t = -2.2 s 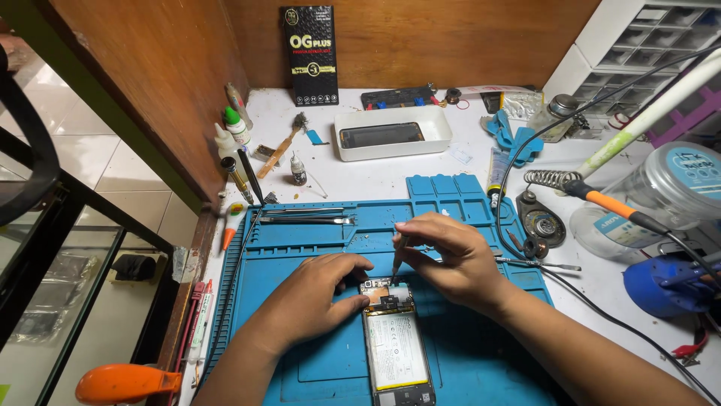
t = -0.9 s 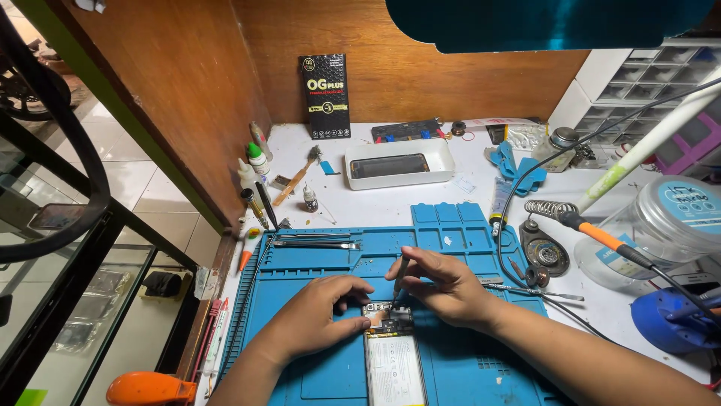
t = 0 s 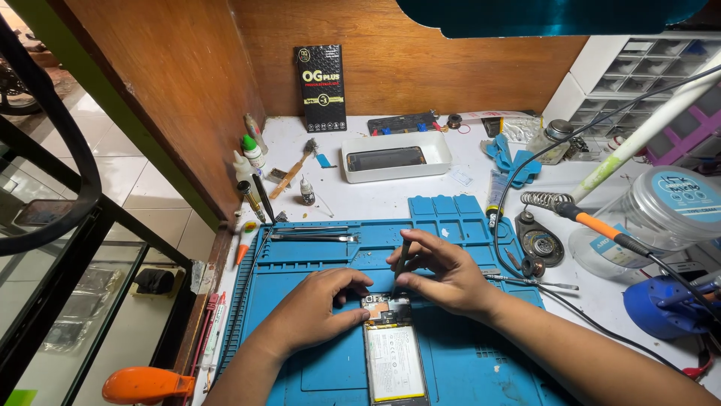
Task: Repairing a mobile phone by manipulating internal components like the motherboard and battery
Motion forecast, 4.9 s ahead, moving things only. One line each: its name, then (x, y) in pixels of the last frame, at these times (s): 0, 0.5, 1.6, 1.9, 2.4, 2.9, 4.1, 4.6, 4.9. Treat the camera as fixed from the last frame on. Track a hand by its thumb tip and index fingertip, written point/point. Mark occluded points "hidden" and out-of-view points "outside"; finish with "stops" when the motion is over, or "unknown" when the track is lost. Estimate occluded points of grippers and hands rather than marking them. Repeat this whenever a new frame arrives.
green precision screwdriver: (401, 262) (452, 250) (447, 328) stops
left hand: (365, 315)/(372, 287) (365, 314)/(370, 289) (364, 310)/(368, 285) (361, 309)/(368, 285) (364, 309)/(370, 284) (361, 308)/(369, 284) (362, 312)/(364, 299) stops
right hand: (404, 283)/(402, 233) (458, 274)/(450, 205) (392, 298)/(394, 301) (390, 296)/(395, 300) (386, 298)/(395, 299) (387, 297)/(394, 298) (389, 234)/(389, 233) (330, 253)/(338, 253) (347, 239)/(347, 239)

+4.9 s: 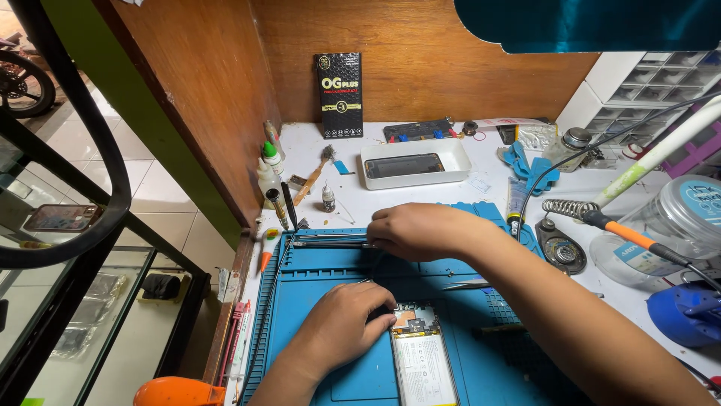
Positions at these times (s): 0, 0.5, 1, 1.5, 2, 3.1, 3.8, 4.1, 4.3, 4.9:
green precision screwdriver: (501, 329) (499, 339) (497, 347) (491, 290) (505, 285) (505, 285) (505, 285) (500, 289) (497, 291) (488, 299)
left hand: (392, 320)/(392, 310) (394, 319)/(395, 306) (392, 316)/(395, 304) (387, 311)/(391, 303) (387, 325)/(393, 306) (394, 310)/(398, 304) (393, 303)/(398, 294) (394, 306)/(398, 296) (393, 303)/(397, 296) (391, 299)/(401, 291)
right hand: (377, 246)/(377, 246) (464, 317)/(463, 309) (499, 365)/(493, 344) (502, 314)/(482, 301) (457, 395)/(444, 328) (457, 391)/(437, 327) (464, 330)/(443, 307) (465, 327)/(446, 305) (464, 323)/(445, 304) (496, 321)/(481, 305)

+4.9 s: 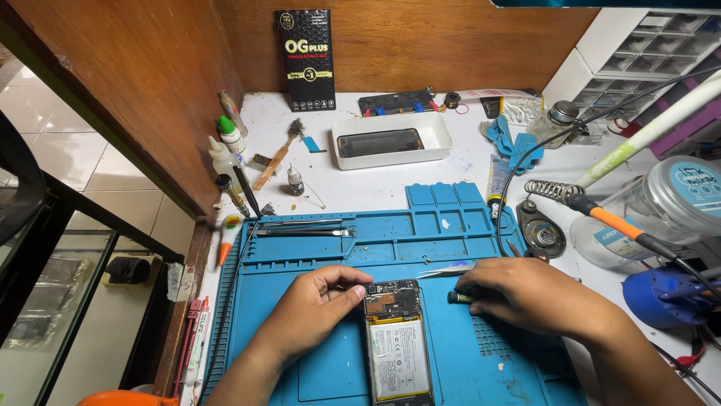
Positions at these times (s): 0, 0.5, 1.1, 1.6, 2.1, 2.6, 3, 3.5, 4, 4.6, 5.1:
green precision screwdriver: (464, 299) (487, 274) (494, 334) stops
metal tweezers: (448, 271) (448, 271) (446, 275) (436, 295) (424, 299) stops
left hand: (362, 291)/(373, 281) (362, 292)/(370, 281) (366, 296)/(370, 280) (379, 306)/(384, 295) (377, 305)/(384, 295) (377, 305)/(384, 296) (380, 306)/(384, 298) (387, 312)/(396, 297) (394, 315)/(398, 312) (394, 316)/(398, 311) (393, 319)/(398, 304)
right hand: (473, 311)/(458, 294) (484, 255)/(469, 244) (465, 280)/(450, 262) (444, 297)/(427, 289) (432, 299)/(420, 294) (429, 298)/(421, 293) (428, 299)/(422, 294) (426, 297)/(427, 297) stops

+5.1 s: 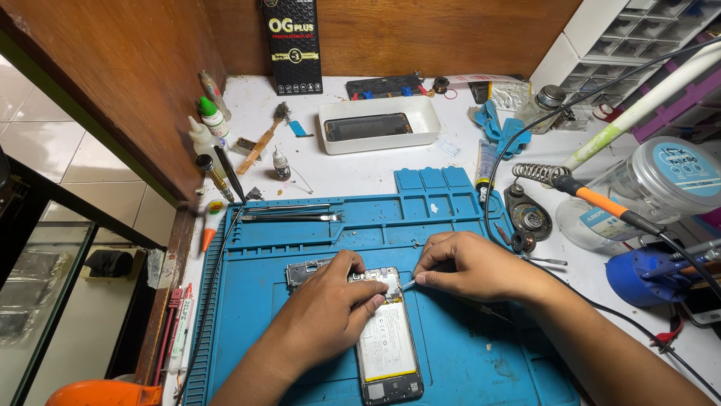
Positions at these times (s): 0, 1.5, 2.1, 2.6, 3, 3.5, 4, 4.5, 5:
left hand: (381, 302)/(386, 288) (352, 288)/(358, 268) (345, 290)/(354, 267) (344, 281)/(353, 269) (341, 284)/(349, 274) (356, 290)/(357, 275) (362, 302)/(370, 279) (363, 297)/(355, 298) (364, 313)/(361, 302)
right hand: (417, 281)/(417, 282) (412, 286)/(398, 288) (415, 285)/(404, 284) (397, 282)/(395, 284) (395, 276)/(392, 274) (390, 269)/(401, 272) (391, 269)/(401, 274) (388, 298)/(393, 296) (384, 301)/(398, 296)

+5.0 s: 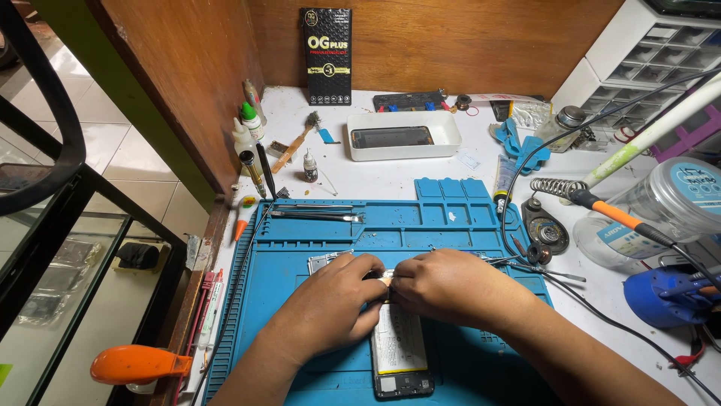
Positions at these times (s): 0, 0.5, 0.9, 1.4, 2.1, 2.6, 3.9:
metal tweezers: hidden hidden hidden hidden (458, 268) (456, 268) (406, 299)
right hand: (399, 299)/(413, 295) (400, 298)/(410, 297) (398, 301)/(408, 297) (412, 272)/(408, 271) (474, 310)/(483, 289) (459, 278)/(454, 267) (434, 320)/(416, 303)

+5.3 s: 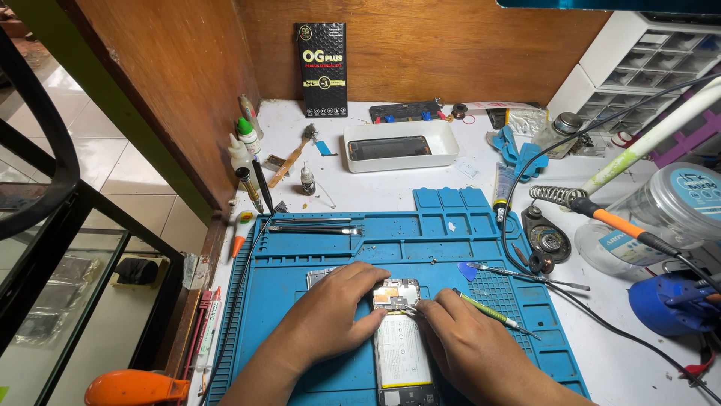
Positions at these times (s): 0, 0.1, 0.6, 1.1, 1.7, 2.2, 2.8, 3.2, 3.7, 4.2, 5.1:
metal tweezers: (415, 310) (421, 311) (473, 274) hidden hidden hidden hidden hidden hidden hidden hidden
phone motherboard: (395, 294) (396, 294) (401, 292) (402, 291) (399, 291) (403, 277) (401, 274) (398, 271) (396, 277) (415, 269) (384, 297)
left hand: (384, 312)/(390, 279) (383, 312)/(391, 276) (382, 309)/(392, 273) (384, 307)/(396, 274) (386, 307)/(396, 271) (380, 283)/(379, 243) (375, 274)/(376, 271) (373, 270)/(372, 269) (375, 271)/(380, 265) (376, 278)/(382, 259) (385, 293)/(372, 235)
right hand: (429, 331)/(422, 313) (433, 331)/(428, 317) (482, 289)/(477, 274) (444, 285)/(436, 268) (420, 278)/(422, 284) (427, 266)/(430, 275) (427, 260)/(424, 268) (424, 272)/(414, 258) (424, 276)/(413, 262) (447, 283)/(444, 265) (419, 316)/(415, 291)

